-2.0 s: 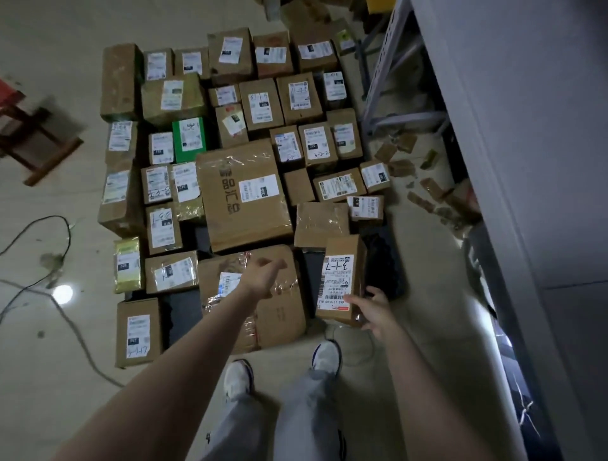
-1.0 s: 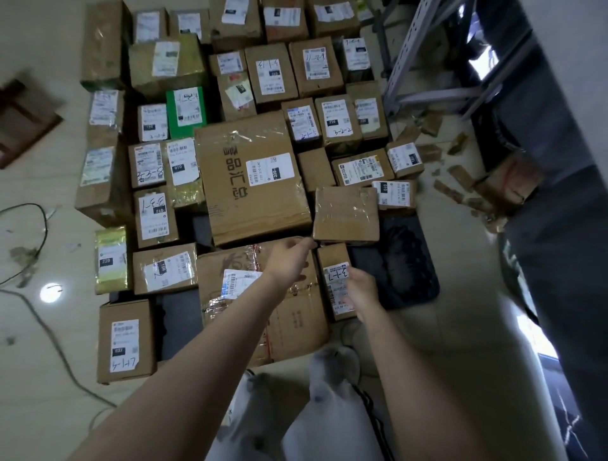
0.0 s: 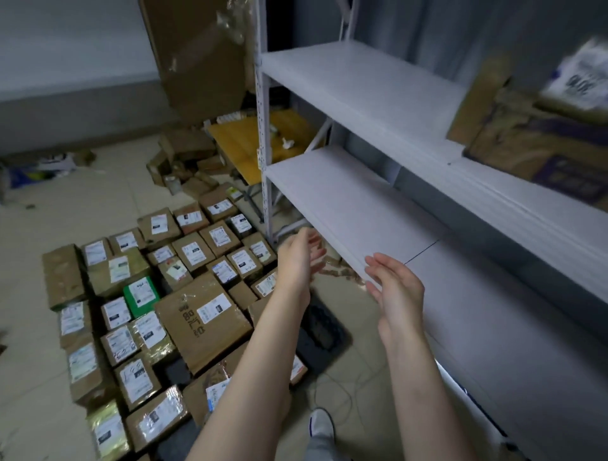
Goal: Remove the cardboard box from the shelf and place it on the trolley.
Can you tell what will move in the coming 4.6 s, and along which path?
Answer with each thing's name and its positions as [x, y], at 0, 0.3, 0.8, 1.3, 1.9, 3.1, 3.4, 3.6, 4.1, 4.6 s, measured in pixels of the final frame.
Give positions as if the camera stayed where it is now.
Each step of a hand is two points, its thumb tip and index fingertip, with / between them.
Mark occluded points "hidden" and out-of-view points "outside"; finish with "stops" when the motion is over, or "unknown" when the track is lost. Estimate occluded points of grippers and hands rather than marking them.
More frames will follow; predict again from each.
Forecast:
small cardboard box with blue-and-white 3016 label: [579, 81] [579, 81] [579, 81] [598, 68] [555, 74] [301, 291] [319, 316] [315, 331] [302, 340] [302, 328]
left hand: [311, 235]/[315, 241] [367, 188]/[371, 192] [556, 91]/[527, 94] outside/[565, 32] [569, 109]/[502, 47] [269, 296]/[260, 281] [273, 310]/[265, 297] [279, 317]/[270, 307] [283, 321]/[280, 321] [296, 308]/[296, 311]
right hand: [369, 268]/[372, 257] [421, 208]/[426, 197] outside outside [606, 104]/outside [306, 293]/[307, 298] [317, 317]/[320, 324] [313, 334]/[319, 339] [309, 348]/[310, 348] [305, 334]/[303, 333]

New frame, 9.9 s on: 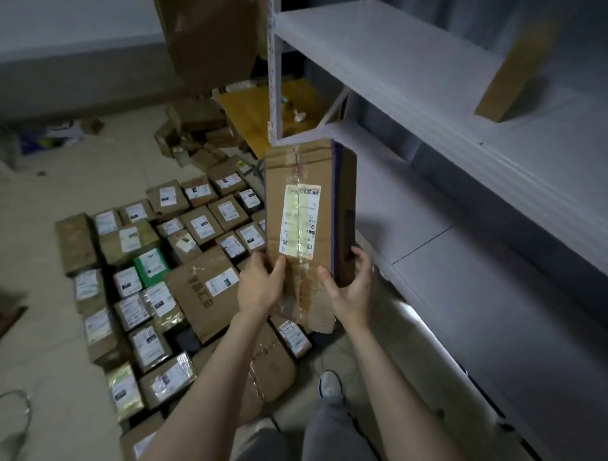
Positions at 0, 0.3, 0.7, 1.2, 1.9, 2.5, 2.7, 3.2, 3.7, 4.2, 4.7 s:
long cardboard box with purple stripe: [309, 228] [315, 287] [346, 301] [345, 302] [336, 308] [340, 308] [336, 307] [328, 294] stops
left hand: [283, 253]/[272, 258] [289, 279]/[277, 273] [303, 288]/[294, 285] [303, 290]/[294, 288] [310, 287]/[302, 286] [313, 287]/[305, 284] [311, 289]/[302, 288] [312, 287]/[303, 286] [309, 281]/[301, 280] [290, 256]/[278, 251] [468, 114]/[437, 95]
right hand: [319, 267]/[350, 248] [325, 292]/[345, 282] [349, 298]/[368, 297] [349, 295]/[356, 298] [336, 287]/[331, 287] [330, 324]/[342, 289] [326, 320]/[337, 287] [314, 295]/[325, 276] [342, 275]/[343, 264] [330, 245]/[328, 240] [499, 102]/[506, 88]

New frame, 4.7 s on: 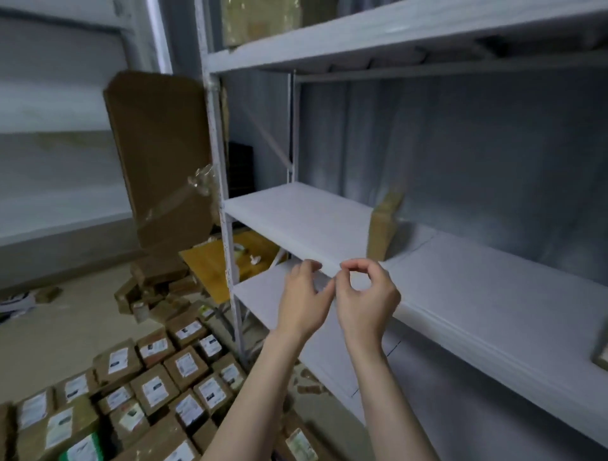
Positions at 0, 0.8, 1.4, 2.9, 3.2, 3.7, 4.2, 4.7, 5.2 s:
flat cardboard box with yellow-green label: [384, 223] [387, 218] [346, 235] outside outside outside outside outside outside
left hand: [335, 275]/[319, 262] [393, 226]/[382, 211] [326, 242]/[320, 238] outside outside outside outside outside outside/[216, 457]
right hand: [343, 271]/[341, 265] [472, 261]/[474, 255] [381, 271]/[387, 262] outside outside outside outside outside outside/[237, 460]

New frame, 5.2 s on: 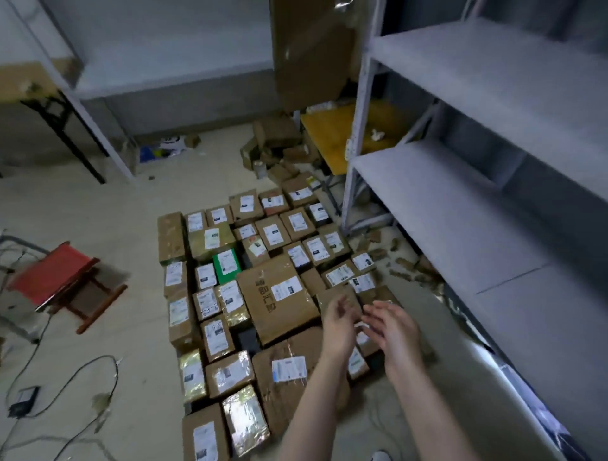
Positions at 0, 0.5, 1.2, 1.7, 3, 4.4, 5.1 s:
olive taped box with red handwritten label: hidden outside outside outside [327, 269] [277, 321] [236, 281]
left hand: [352, 310]/[349, 296] outside outside outside [339, 326]/[289, 289] [236, 379]/[221, 374] [240, 327]/[220, 316]
right hand: [376, 311]/[372, 305] outside unknown

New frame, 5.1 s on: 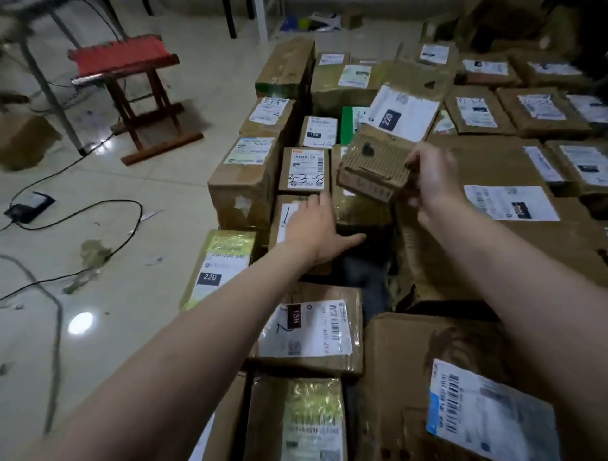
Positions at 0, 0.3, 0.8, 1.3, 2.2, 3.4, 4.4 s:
olive taped box with red handwritten label: [394, 128] [432, 143] [434, 157] [417, 169] [392, 171] [419, 141] [381, 145]
small cardboard box with label marked 3-3-1: [293, 228] [293, 228] [293, 228] [293, 228] [307, 239] [309, 256] [336, 260]
left hand: [361, 234]/[326, 194] [344, 221]/[345, 188] [341, 214]/[347, 185] [355, 199]/[336, 174] [340, 228]/[300, 186] [326, 263]/[343, 204] [348, 280]/[372, 230]
right hand: [406, 161]/[405, 159] [442, 156]/[435, 149] [442, 174]/[435, 169] [434, 175]/[423, 176] [411, 175]/[403, 180] [432, 152]/[434, 154] [399, 159]/[395, 159]

